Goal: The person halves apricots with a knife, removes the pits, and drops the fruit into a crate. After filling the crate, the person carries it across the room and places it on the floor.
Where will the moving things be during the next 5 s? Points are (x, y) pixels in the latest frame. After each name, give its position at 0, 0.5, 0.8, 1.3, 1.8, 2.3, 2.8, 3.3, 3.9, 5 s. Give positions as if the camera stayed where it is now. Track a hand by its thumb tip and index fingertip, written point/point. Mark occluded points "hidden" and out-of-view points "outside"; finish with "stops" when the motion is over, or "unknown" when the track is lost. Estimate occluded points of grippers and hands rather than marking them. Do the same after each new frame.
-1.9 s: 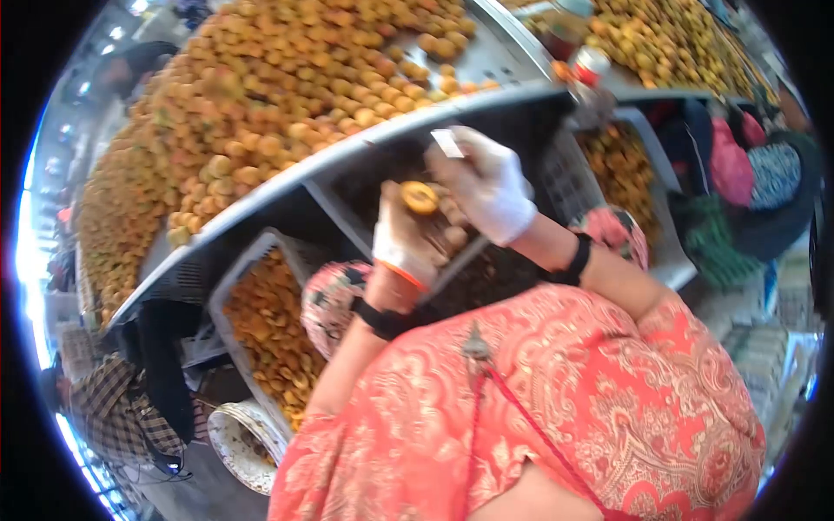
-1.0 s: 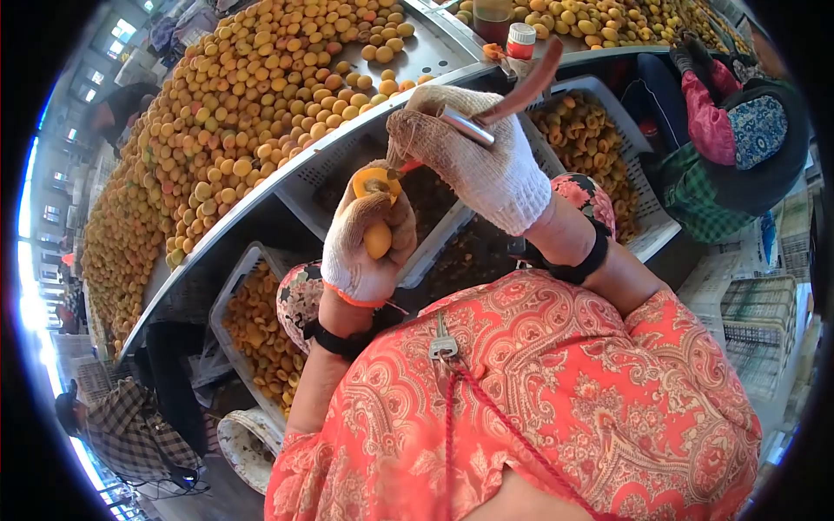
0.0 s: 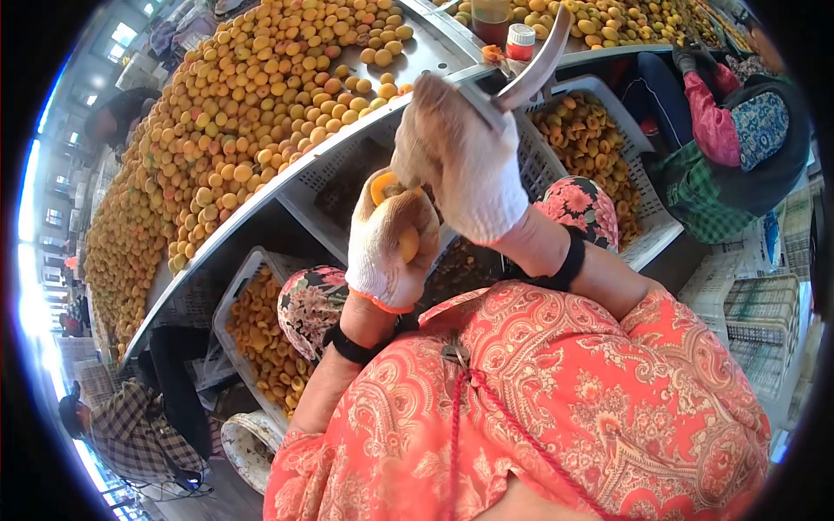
curved knife with red handle: (485, 107) (487, 97) (490, 104) (486, 112) (492, 92) (399, 213) (395, 167) (398, 129) (378, 199) (387, 164)
apricot: (391, 195) (423, 193) (433, 193) (419, 197) (403, 199) (385, 230) (402, 228) (372, 201) (376, 257) hidden
left hand: (412, 195)/(406, 176) (436, 200)/(420, 169) (441, 204)/(432, 175) (438, 215)/(435, 182) (387, 179)/(420, 182) (342, 185)/(390, 200) (358, 180)/(405, 187) (347, 171)/(378, 168) (350, 198)/(368, 198) (229, 298)/(221, 297)
right hand: (446, 58)/(454, 134) (444, 79)/(466, 124) (446, 89)/(459, 121) (456, 95)/(460, 122) (458, 76)/(456, 113) (400, 216)/(385, 194) (384, 194)/(393, 180) (382, 140)/(394, 126) (384, 225)/(370, 213) (383, 184)/(386, 160)

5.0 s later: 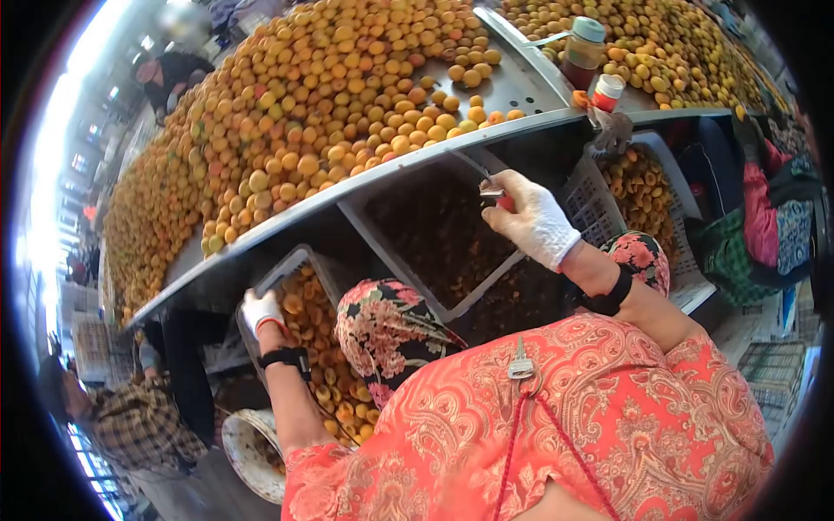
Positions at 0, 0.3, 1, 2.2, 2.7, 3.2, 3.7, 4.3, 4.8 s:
curved knife with red handle: (494, 194) (503, 192) (546, 188) (537, 199) (518, 197) (534, 194) (529, 197) (543, 154) (506, 163)
apricot: hidden hidden hidden (509, 165) (501, 170) (520, 163) (508, 169) (534, 198) (507, 210)
left hand: (265, 292)/(256, 290) (289, 174)/(289, 167) (485, 110)/(469, 109) (526, 177)/(508, 149) (494, 162)/(499, 159) (523, 158)/(528, 166) (486, 147)/(511, 167) (539, 212)/(523, 166) (485, 186)/(509, 204)
right hand: (488, 214)/(491, 189) (501, 205)/(504, 199) (549, 201)/(550, 199) (538, 219)/(543, 215) (522, 233)/(529, 219) (532, 224)/(541, 211) (527, 215)/(526, 182) (533, 167)/(517, 163) (497, 179)/(500, 181)

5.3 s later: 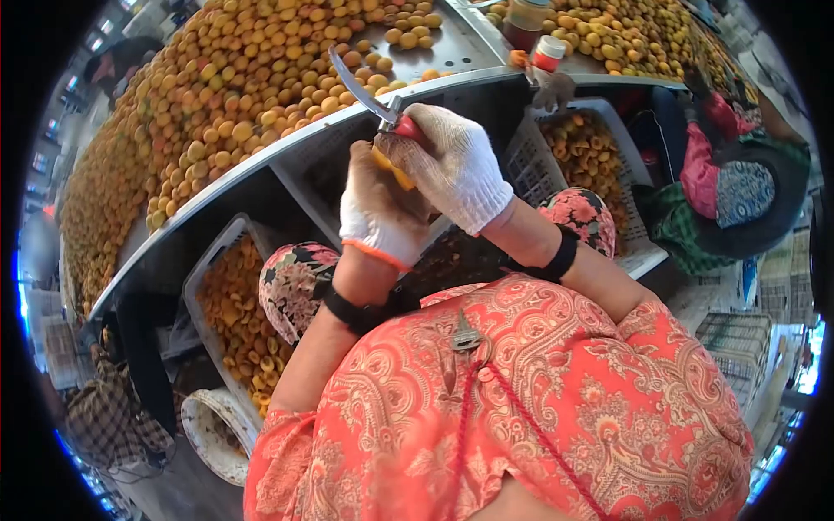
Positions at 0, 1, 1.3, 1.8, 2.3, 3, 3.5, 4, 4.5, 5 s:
curved knife with red handle: (392, 119) (550, 83) (564, 82) (550, 88) (551, 82) (473, 113) (472, 107) (497, 108) (462, 134) (432, 157)
apricot: (394, 165) (452, 178) (456, 178) (462, 185) (465, 159) (221, 279) hidden hidden hidden hidden
apricot: hidden hidden hidden hidden hidden hidden hidden hidden (392, 90) (387, 122)
left hand: (351, 135)/(397, 124) (439, 142)/(452, 161) (441, 142)/(454, 164) (455, 145)/(465, 141) (473, 150)/(480, 160) (201, 263)/(204, 266) (351, 77)/(351, 66) (382, 72)/(383, 67) (395, 108)/(390, 69) (394, 140)/(387, 104)
right hand: (392, 139)/(407, 133) (501, 74)/(482, 79) (512, 77)/(495, 71) (480, 90)/(483, 108) (517, 68)/(529, 108) (444, 109)/(454, 126) (460, 116)/(460, 128) (487, 114)/(487, 127) (460, 146)/(466, 159) (435, 185)/(437, 183)

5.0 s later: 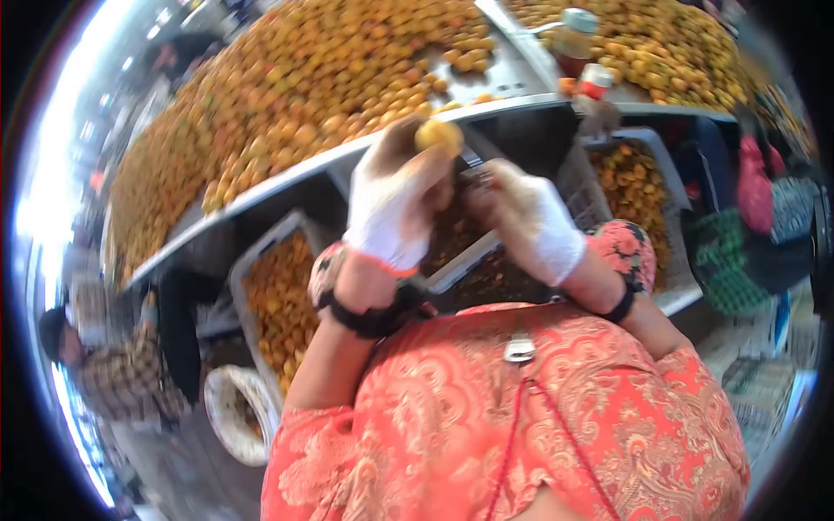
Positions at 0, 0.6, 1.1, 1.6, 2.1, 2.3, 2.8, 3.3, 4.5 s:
curved knife with red handle: (476, 172) (463, 178) (444, 184) (414, 184) (422, 187) (462, 153) (462, 186) (451, 208) (457, 194)
apricot: (438, 138) (416, 145) (406, 165) (376, 170) (349, 171) (421, 180) (385, 177) (390, 171) (376, 171)
left hand: (443, 153)/(439, 122) (407, 137)/(411, 127) (407, 168)/(425, 177) (366, 167)/(394, 174) (330, 166)/(358, 162) (430, 199)/(426, 162) (393, 186)/(388, 151) (399, 179)/(388, 145) (344, 166)/(387, 165)
right hand: (477, 196)/(479, 195) (457, 198)/(460, 192) (438, 196)/(440, 199) (413, 199)/(416, 197) (408, 210)/(422, 229) (449, 181)/(455, 175) (463, 219)/(477, 223) (449, 239)/(464, 228) (440, 221)/(458, 224)

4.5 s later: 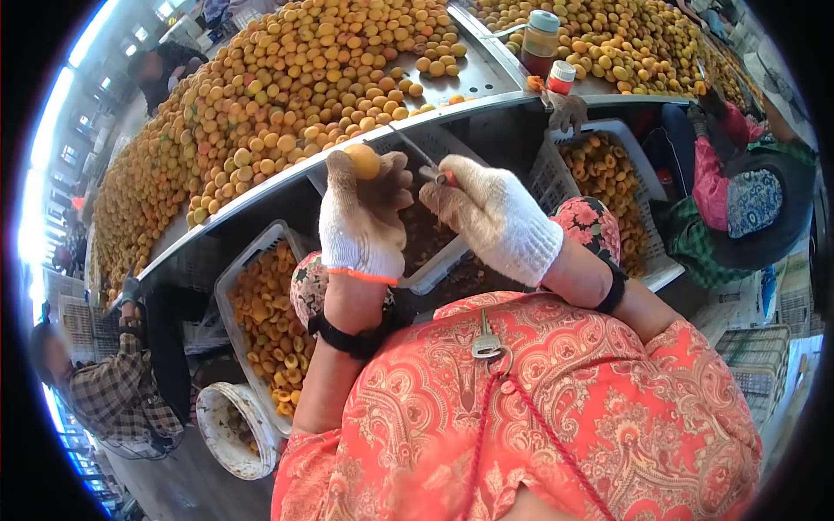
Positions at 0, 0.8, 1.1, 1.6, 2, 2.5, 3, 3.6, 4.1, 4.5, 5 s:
curved knife with red handle: (437, 175) (440, 189) (438, 189) (445, 182) (440, 179) (443, 175) (428, 122) (398, 134) (388, 145) (395, 131) (438, 89)
apricot: (361, 163) (404, 155) (416, 155) (420, 154) (423, 153) (400, 155) hidden hidden hidden (393, 170) (403, 166)
left hand: (332, 159)/(371, 157) (397, 148)/(411, 143) (375, 139)/(436, 146) (419, 157)/(419, 139) (413, 145)/(428, 147) (371, 139)/(404, 145) (417, 149)/(428, 138) (388, 155)/(408, 153) (379, 157)/(412, 157) (374, 158)/(397, 161) (395, 157)/(416, 152)
right hand: (423, 198)/(439, 203) (439, 211)/(447, 203) (438, 207)/(445, 190) (441, 197)/(445, 197) (435, 192)/(444, 191) (432, 191)/(443, 196) (424, 132)/(432, 138) (392, 140)/(403, 148) (387, 154)/(396, 157) (392, 136)/(403, 144) (417, 104)/(415, 107)

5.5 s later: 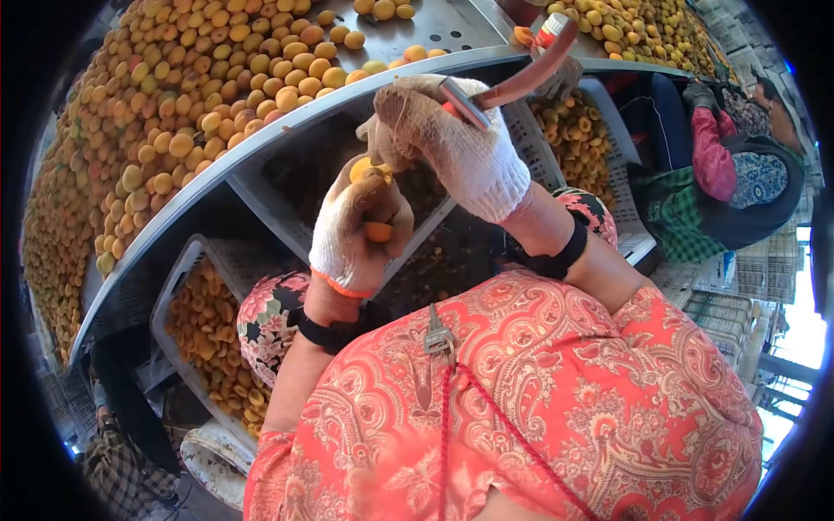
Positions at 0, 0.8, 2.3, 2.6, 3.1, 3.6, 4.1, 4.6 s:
curved knife with red handle: (465, 104) (459, 94) (473, 87) (472, 90) (499, 84) (489, 128) (507, 119) (451, 116)
apricot: (371, 180) (387, 191) (391, 191) (398, 190) (401, 188) (333, 228) hidden hidden
left hand: (376, 178)/(389, 161) (405, 228)/(405, 198) (410, 195)/(416, 182) (420, 197)/(419, 178) (411, 185)/(415, 186) (326, 200)/(349, 187) (118, 276)/(109, 267) (185, 138)/(185, 123)
right hand: (376, 127)/(372, 120) (386, 120)/(383, 116) (418, 78)/(440, 133) (424, 82)/(444, 128) (449, 72)/(467, 108) (448, 122)/(432, 142) (473, 119)/(466, 145) (432, 133)/(434, 140)

